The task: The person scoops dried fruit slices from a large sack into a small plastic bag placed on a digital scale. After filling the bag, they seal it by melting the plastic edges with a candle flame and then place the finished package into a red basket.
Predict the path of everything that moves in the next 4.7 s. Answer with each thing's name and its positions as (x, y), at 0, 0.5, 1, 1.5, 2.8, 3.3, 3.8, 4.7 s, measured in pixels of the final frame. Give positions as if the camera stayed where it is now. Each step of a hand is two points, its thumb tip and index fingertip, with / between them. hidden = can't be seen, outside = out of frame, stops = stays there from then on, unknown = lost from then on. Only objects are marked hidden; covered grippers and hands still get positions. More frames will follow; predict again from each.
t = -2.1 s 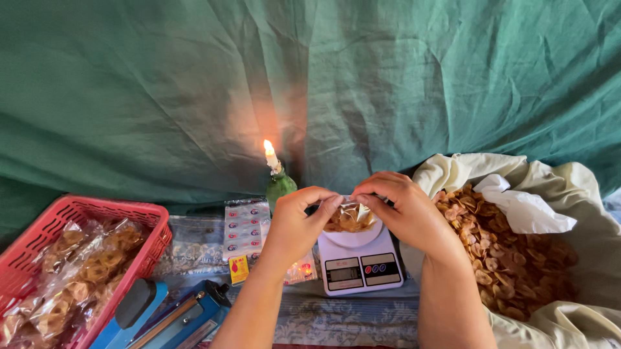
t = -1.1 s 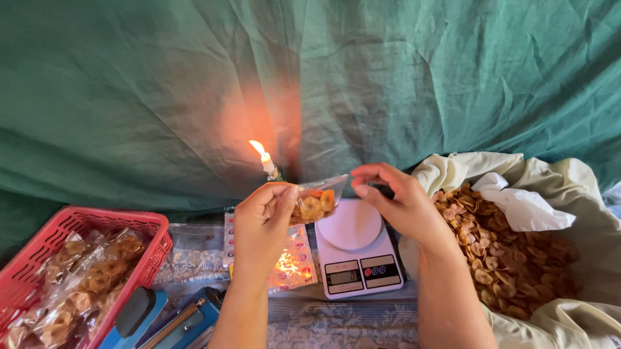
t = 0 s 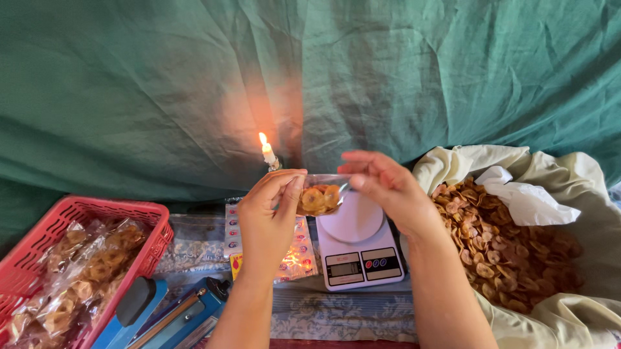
small clear plastic bag of dried fruit slices: (319, 197) (320, 199) (322, 199) (343, 191) (363, 191) (360, 206) (343, 205) (324, 203)
left hand: (300, 178)/(302, 173) (299, 179)/(304, 180) (298, 178)/(306, 184) (310, 195)/(303, 179) (301, 185)/(299, 174) (341, 200)/(339, 197) (329, 203)/(330, 198) (310, 194)/(307, 195)
right hand: (355, 181)/(348, 167) (347, 183)/(341, 178) (352, 172)/(342, 170) (351, 173)/(349, 170) (381, 168)/(378, 167) (375, 183)/(372, 178) (359, 199)/(350, 185) (348, 191)/(342, 164)

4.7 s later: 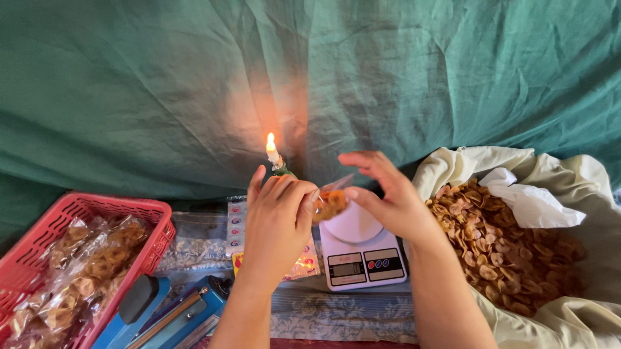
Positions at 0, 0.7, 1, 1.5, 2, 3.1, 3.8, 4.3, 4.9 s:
small clear plastic bag of dried fruit slices: (329, 202) (350, 185) (333, 185) (341, 180) (312, 190) (253, 193) (256, 193) (264, 189) (252, 198)
left hand: (314, 193)/(312, 194) (328, 185)/(321, 181) (309, 171)/(314, 174) (307, 169)/(316, 168) (287, 169)/(295, 173) (213, 184)/(222, 195) (215, 186)/(223, 194) (227, 181)/(234, 193) (210, 193)/(218, 199)
right hand: (352, 191)/(346, 164) (369, 166)/(362, 164) (364, 167)/(358, 166) (369, 159)/(362, 158) (344, 167)/(336, 167) (271, 165)/(268, 172) (276, 164)/(271, 168) (289, 159)/(284, 163) (270, 168)/(267, 174)

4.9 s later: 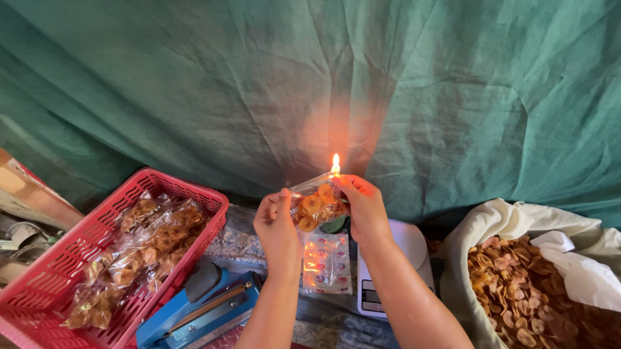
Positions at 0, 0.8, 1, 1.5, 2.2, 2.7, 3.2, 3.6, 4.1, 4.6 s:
small clear plastic bag of dried fruit slices: (318, 204) (338, 203) (340, 207) (337, 209) (321, 200) (323, 201) (331, 196) (344, 193) (348, 212) (346, 213)
left hand: (283, 192)/(288, 199) (310, 186)/(318, 197) (314, 188)/(321, 197) (311, 188)/(318, 197) (289, 184)/(294, 195) (292, 184)/(295, 194) (300, 179)/(303, 192) (314, 175)/(320, 184) (327, 189)/(331, 197) (327, 191)/(331, 198)
right hand: (338, 179)/(334, 184) (368, 178)/(357, 175) (365, 177)/(356, 177) (366, 184)/(356, 183) (345, 179)/(338, 179) (347, 176)/(340, 176) (359, 174)/(352, 171) (373, 171)/(368, 171) (359, 187)/(353, 184) (366, 189)/(359, 187)

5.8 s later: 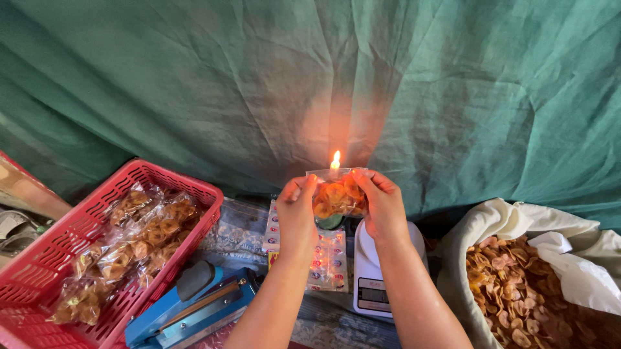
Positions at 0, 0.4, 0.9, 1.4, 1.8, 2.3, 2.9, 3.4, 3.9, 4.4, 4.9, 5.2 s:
small clear plastic bag of dried fruit slices: (338, 195) (339, 191) (353, 191) (366, 192) (351, 193) (343, 194) (374, 195) (362, 216) (354, 203) (353, 198) (360, 196) (352, 195)
left hand: (311, 180)/(315, 181) (312, 175)/(317, 178) (326, 174)/(333, 176) (340, 175)/(345, 177) (326, 175)/(332, 176) (318, 176)/(324, 177) (354, 178)/(358, 181) (354, 199)/(355, 202) (333, 183)/(338, 185) (332, 179)/(337, 181) (337, 174)/(341, 176) (326, 175)/(334, 178)
right hand: (360, 174)/(355, 174) (361, 171)/(357, 171) (374, 172)/(370, 172) (386, 172)/(381, 174) (373, 173)/(368, 174) (366, 173)/(361, 174) (412, 174)/(408, 169) (361, 194)/(362, 191) (389, 184)/(382, 175) (379, 182)/(374, 184) (384, 180)/(380, 182) (374, 179)/(369, 181)

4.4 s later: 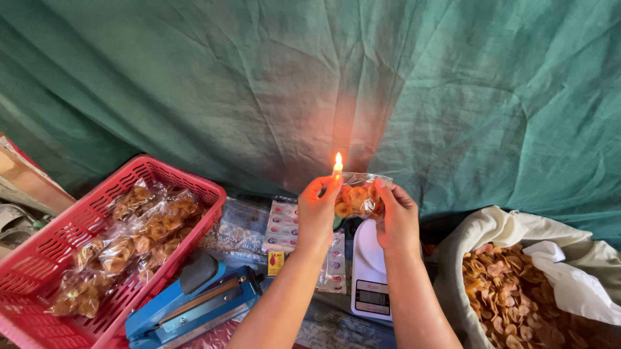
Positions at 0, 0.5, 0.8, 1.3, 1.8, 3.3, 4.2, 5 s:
small clear plastic bag of dried fruit slices: (357, 198) (364, 196) (357, 195) (340, 195) (368, 194) (339, 199) (337, 198) (358, 215)
left hand: (337, 179)/(342, 180) (342, 174)/(346, 176) (332, 174)/(339, 178) (315, 178)/(321, 178) (343, 171)/(348, 176) (315, 180)/(323, 182) (314, 181)/(320, 183) (345, 193)/(348, 197)
right hand: (383, 183)/(378, 185) (388, 181)/(384, 184) (378, 180)/(373, 182) (363, 180)/(358, 182) (389, 178)/(384, 181) (358, 179)/(353, 178) (355, 177)/(350, 177) (362, 192)/(359, 189)

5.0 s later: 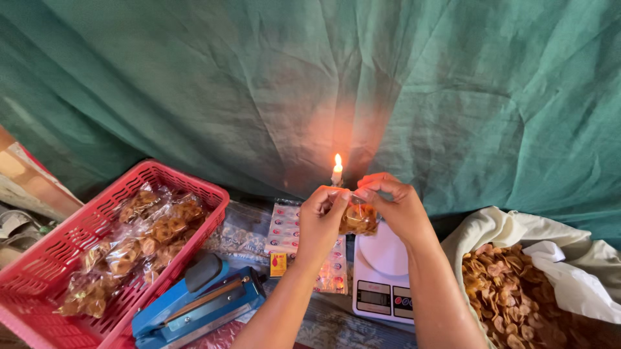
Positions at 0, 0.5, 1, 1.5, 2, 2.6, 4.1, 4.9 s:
small clear plastic bag of dried fruit slices: (358, 215) (338, 209) (326, 205) (330, 200) (365, 209) (407, 214) (389, 222) (376, 222)
left hand: (346, 194)/(349, 197) (318, 190)/(322, 193) (300, 186)/(306, 193) (303, 182)/(309, 187) (347, 189)/(354, 192) (399, 208)/(401, 201) (381, 214)/(384, 211) (365, 216)/(363, 196)
right hand: (362, 193)/(359, 189) (364, 185)/(356, 183) (346, 186)/(344, 189) (351, 179)/(346, 185) (368, 207)/(360, 204) (413, 214)/(403, 201) (391, 221)/(381, 209) (390, 222)/(372, 217)

